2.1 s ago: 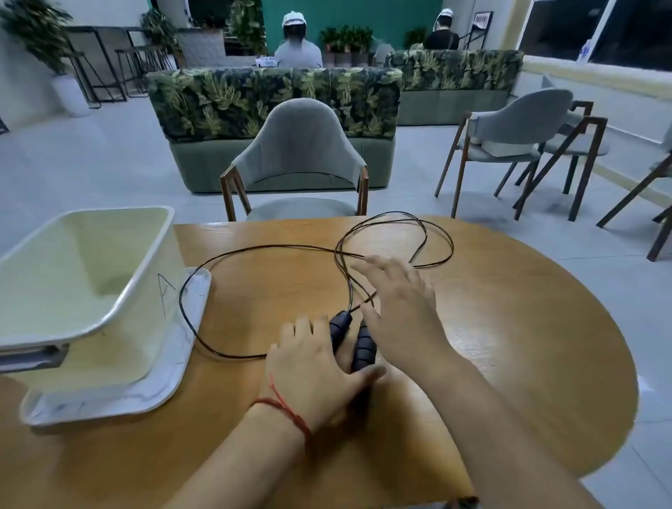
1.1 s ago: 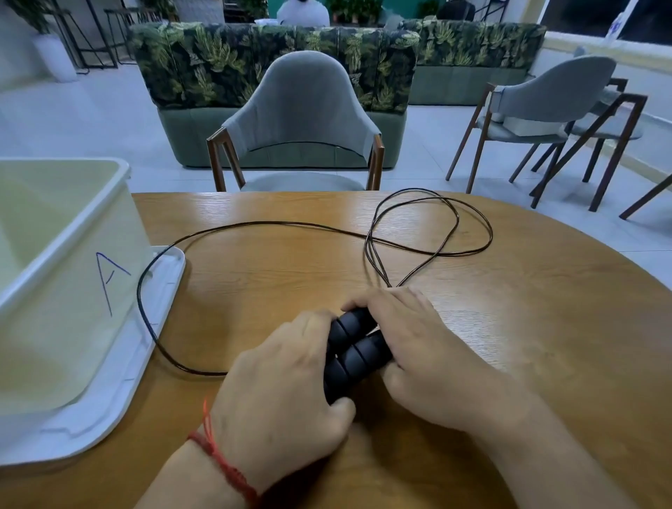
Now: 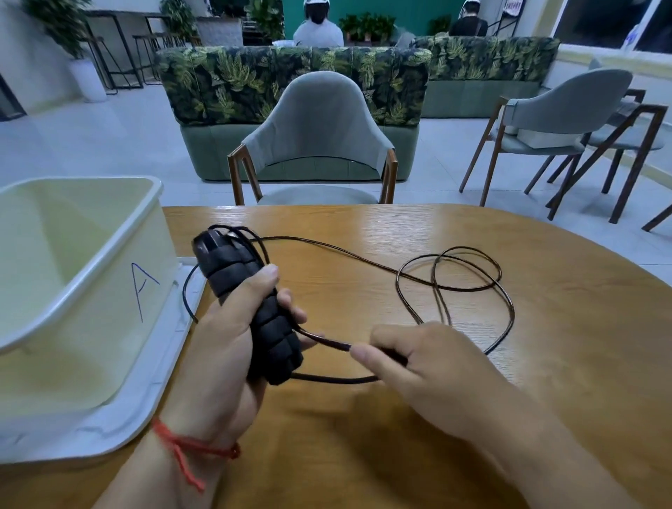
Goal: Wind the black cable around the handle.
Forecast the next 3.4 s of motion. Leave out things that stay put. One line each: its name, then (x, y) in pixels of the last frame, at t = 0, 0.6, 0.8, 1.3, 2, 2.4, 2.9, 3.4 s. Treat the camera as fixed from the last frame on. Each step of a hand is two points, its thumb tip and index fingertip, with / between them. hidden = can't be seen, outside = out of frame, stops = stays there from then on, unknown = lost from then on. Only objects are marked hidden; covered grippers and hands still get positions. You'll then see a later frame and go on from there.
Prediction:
black jump rope with foam handles: (255, 310) (320, 326) (361, 365) (380, 384) (324, 327) (295, 311) (371, 395) (349, 366)
left hand: (278, 269)/(278, 283) (357, 321)/(341, 291) (407, 366)/(378, 337) (349, 374)/(382, 308) (288, 318)/(335, 321) (256, 308)/(265, 302) (390, 388)/(372, 366) (317, 341)/(361, 328)
right hand: (357, 345)/(392, 372) (397, 288)/(412, 310) (361, 311)/(377, 329) (376, 313)/(396, 322) (327, 340)/(322, 357) (310, 399)/(342, 407) (354, 360)/(375, 354) (370, 344)/(373, 354)

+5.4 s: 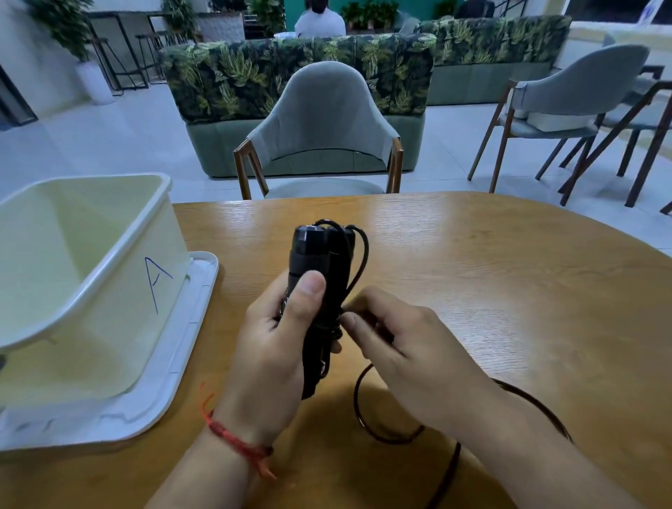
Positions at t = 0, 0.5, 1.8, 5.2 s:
black jump rope with foam handles: (323, 304) (261, 281) (378, 376) (396, 424)
left hand: (302, 272)/(331, 295) (279, 249)/(276, 274) (372, 337)/(393, 350) unknown
right hand: (351, 320)/(352, 340) (367, 329)/(369, 348) (377, 344)/(361, 345) (377, 385)/(404, 351)

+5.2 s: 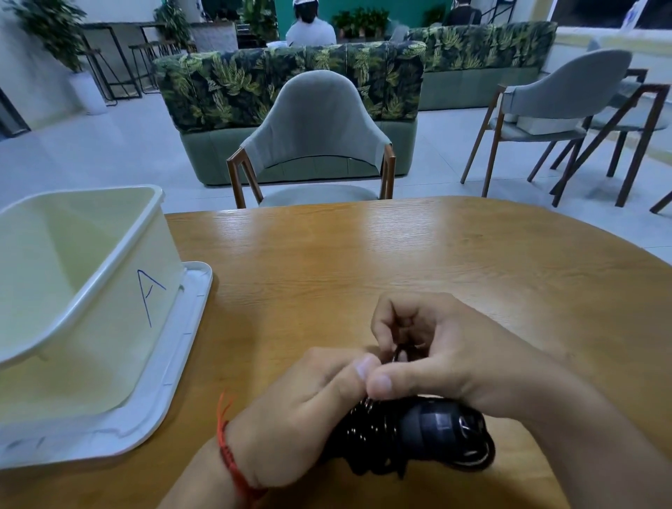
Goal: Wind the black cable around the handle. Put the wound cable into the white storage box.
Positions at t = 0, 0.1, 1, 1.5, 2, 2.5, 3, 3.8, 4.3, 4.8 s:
black jump rope with foam handles: (388, 432) (386, 420) (341, 318) (337, 297) (330, 288) (238, 241) (62, 200) (133, 304) (308, 265) (308, 265)
white storage box marked A: (78, 299) (78, 299) (78, 299) (78, 299) (78, 299) (78, 299) (78, 299) (78, 299) (78, 299) (90, 264)
right hand: (368, 393)/(395, 358) (361, 364)/(389, 344) (358, 318)/(326, 311) (309, 327)/(321, 304) (325, 316)/(320, 300) (134, 268)/(129, 250) outside (43, 312)/(71, 278) (116, 222)/(153, 178) (178, 247)/(183, 249)

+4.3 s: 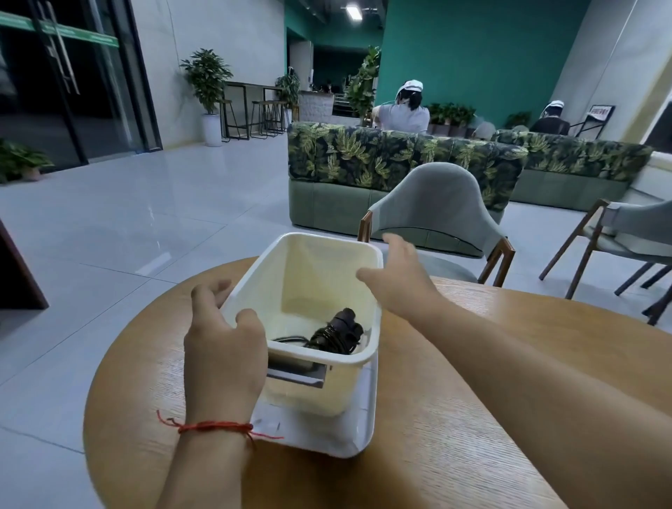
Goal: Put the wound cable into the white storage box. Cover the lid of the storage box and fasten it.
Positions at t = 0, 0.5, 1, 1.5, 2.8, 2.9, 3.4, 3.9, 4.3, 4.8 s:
white storage box marked A: (313, 320) (349, 300) (511, 308) (567, 373) (609, 406) (609, 406) (562, 403) (553, 396) (543, 394) (550, 394)
white box lid with gray handle: (326, 425) (326, 425) (326, 425) (317, 370) (605, 300) (583, 309) (541, 322) (550, 320) (555, 320) (558, 318)
left hand: (238, 316)/(232, 281) (283, 298)/(282, 265) (387, 385)/(359, 360) (358, 414)/(364, 393) (495, 283)/(492, 280) (478, 295)/(485, 301) (450, 298)/(429, 306) (472, 304)/(478, 277) (607, 348)/(551, 296) (619, 347)/(541, 300)
right hand: (361, 271)/(379, 242) (407, 302)/(397, 302) (562, 349)/(546, 339) (606, 391)/(589, 385) outside outside (542, 325)/(524, 298) (640, 306)/(627, 289) (668, 331)/(644, 327) outside

